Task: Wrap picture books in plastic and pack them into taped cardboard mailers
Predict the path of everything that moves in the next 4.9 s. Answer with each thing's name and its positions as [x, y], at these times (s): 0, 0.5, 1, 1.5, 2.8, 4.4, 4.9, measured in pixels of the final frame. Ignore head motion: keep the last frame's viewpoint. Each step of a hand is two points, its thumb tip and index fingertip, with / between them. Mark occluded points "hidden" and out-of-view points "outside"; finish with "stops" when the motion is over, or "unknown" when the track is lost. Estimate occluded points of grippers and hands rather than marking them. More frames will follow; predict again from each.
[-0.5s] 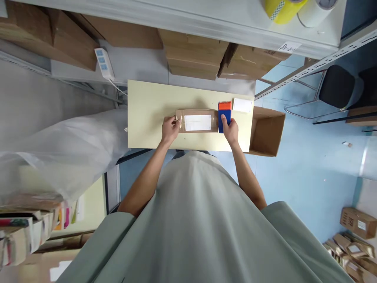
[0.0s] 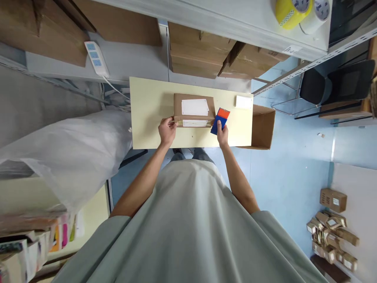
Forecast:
orange and blue tape dispenser: [220, 121] [220, 133] [219, 143] [229, 141] [233, 139] [230, 130] [225, 131]
left hand: [176, 123]/[176, 118] [176, 131]/[177, 122] [207, 143]/[209, 139] [225, 146]/[224, 143] [213, 139]/[209, 139] [205, 123]/[203, 128] [203, 117]/[200, 123]

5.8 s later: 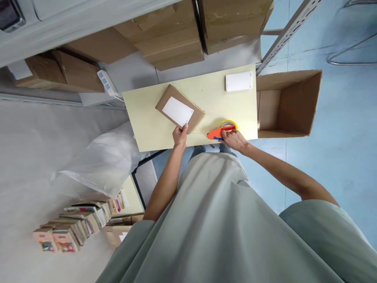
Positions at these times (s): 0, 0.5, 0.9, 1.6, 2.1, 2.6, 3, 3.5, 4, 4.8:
small brown cardboard mailer box with white labels: [180, 109] [186, 109] [182, 112] [177, 118] [176, 119] [173, 119] [174, 119] [172, 118] [167, 119] [161, 125]
orange and blue tape dispenser: [222, 131] [221, 111] [203, 124] [216, 134] [215, 120] [202, 131] [225, 123] [206, 121] [208, 106] outside
left hand: [187, 121]/[186, 124] [190, 125]/[184, 121] [182, 125]/[172, 107] [195, 119]/[178, 102] [194, 128]/[183, 106] [191, 136]/[193, 124] [188, 140]/[194, 126] [188, 141]/[194, 126] [191, 126]/[191, 114] [68, 24]/outside
right hand: [220, 139]/[225, 132] [219, 119]/[222, 112] [205, 129]/[204, 127] [217, 138]/[216, 137] [216, 125]/[215, 124] [206, 136]/[203, 135] [223, 129]/[226, 126] [204, 125]/[205, 124] [202, 110]/[212, 107] outside

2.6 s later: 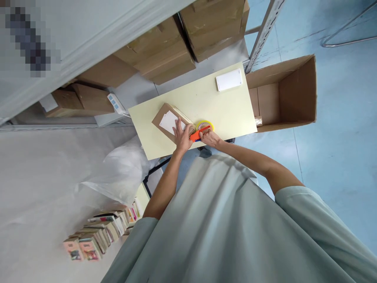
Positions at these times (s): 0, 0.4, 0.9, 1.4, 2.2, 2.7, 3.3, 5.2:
small brown cardboard mailer box with white labels: [173, 123] [174, 124] [172, 123] [167, 124] [161, 129] [161, 129] [170, 128] [173, 120]
orange and blue tape dispenser: [201, 131] [223, 121] [204, 121] [202, 106] outside outside stops
left hand: [192, 137]/[193, 126] [190, 141]/[193, 128] [190, 142]/[193, 127] [189, 127]/[188, 116] [74, 55]/[45, 15] [147, 98]/[145, 89] [169, 104]/[172, 108] [164, 125]/[168, 121]
right hand: [206, 135]/[204, 135] [222, 126]/[225, 123] [202, 125]/[204, 124] [196, 110]/[206, 106] outside [147, 59]/[151, 40] [200, 129]/[195, 132] [188, 120]/[195, 115]

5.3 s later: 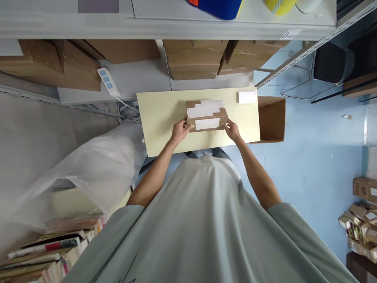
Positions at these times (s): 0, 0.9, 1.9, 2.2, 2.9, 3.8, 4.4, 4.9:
white shipping label: hidden [246, 95] [245, 95] [246, 94] [258, 92] [260, 98] [261, 101] [253, 98]
left hand: [193, 126]/[192, 119] [211, 109]/[206, 96] [237, 98]/[236, 97] [238, 96]/[238, 97] [257, 90]/[257, 92] [248, 107]/[250, 97] [264, 97]/[260, 109] [255, 109]/[244, 116]
right hand: [220, 122]/[220, 118] [249, 106]/[247, 102] [252, 96]/[249, 98] [254, 94]/[250, 99] [255, 94]/[254, 92] [267, 98]/[262, 104] [263, 109]/[256, 112] [254, 114]/[250, 96]

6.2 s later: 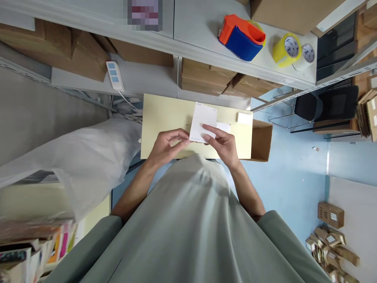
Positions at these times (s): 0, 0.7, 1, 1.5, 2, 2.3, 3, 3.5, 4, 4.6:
white shipping label: [203, 123] [176, 139] [169, 133] [187, 120] [202, 121] [206, 120] [234, 125] [232, 132] [228, 135] [214, 135]
left hand: [193, 140]/[189, 144] [175, 141]/[175, 145] [173, 142]/[173, 145] [124, 121]/[126, 121] [135, 108]/[107, 95] [202, 132]/[196, 120] [230, 125]/[220, 125] [230, 129]/[221, 133] [226, 134]/[219, 137] [206, 131]/[205, 132]
right hand: [203, 135]/[200, 125] [170, 141]/[177, 142] [174, 137]/[180, 142] [205, 122]/[210, 129] [208, 122]/[211, 129] [216, 124]/[216, 130] [251, 124]/[245, 127] [242, 130]/[238, 133] [237, 134]/[235, 138] [225, 134]/[224, 138]

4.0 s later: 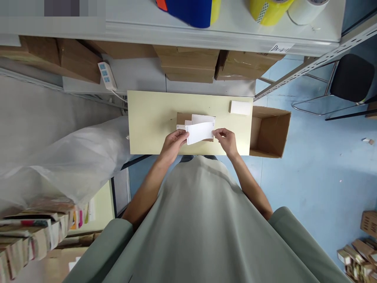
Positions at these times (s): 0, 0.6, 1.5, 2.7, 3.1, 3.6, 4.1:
white shipping label: [200, 132] [196, 130] [197, 129] [195, 130] [195, 130] [194, 130] [192, 131]
left hand: [189, 132]/[187, 136] [186, 127]/[186, 128] [186, 125]/[187, 127] [186, 125]/[188, 126] [186, 125]/[188, 126] [186, 128]/[187, 127] [185, 134]/[184, 130]
right hand: [213, 131]/[214, 135] [208, 129]/[209, 133] [208, 128]/[209, 131] [194, 121]/[195, 123] [191, 132]/[192, 133] [186, 117]/[191, 126] [194, 131]/[197, 136]

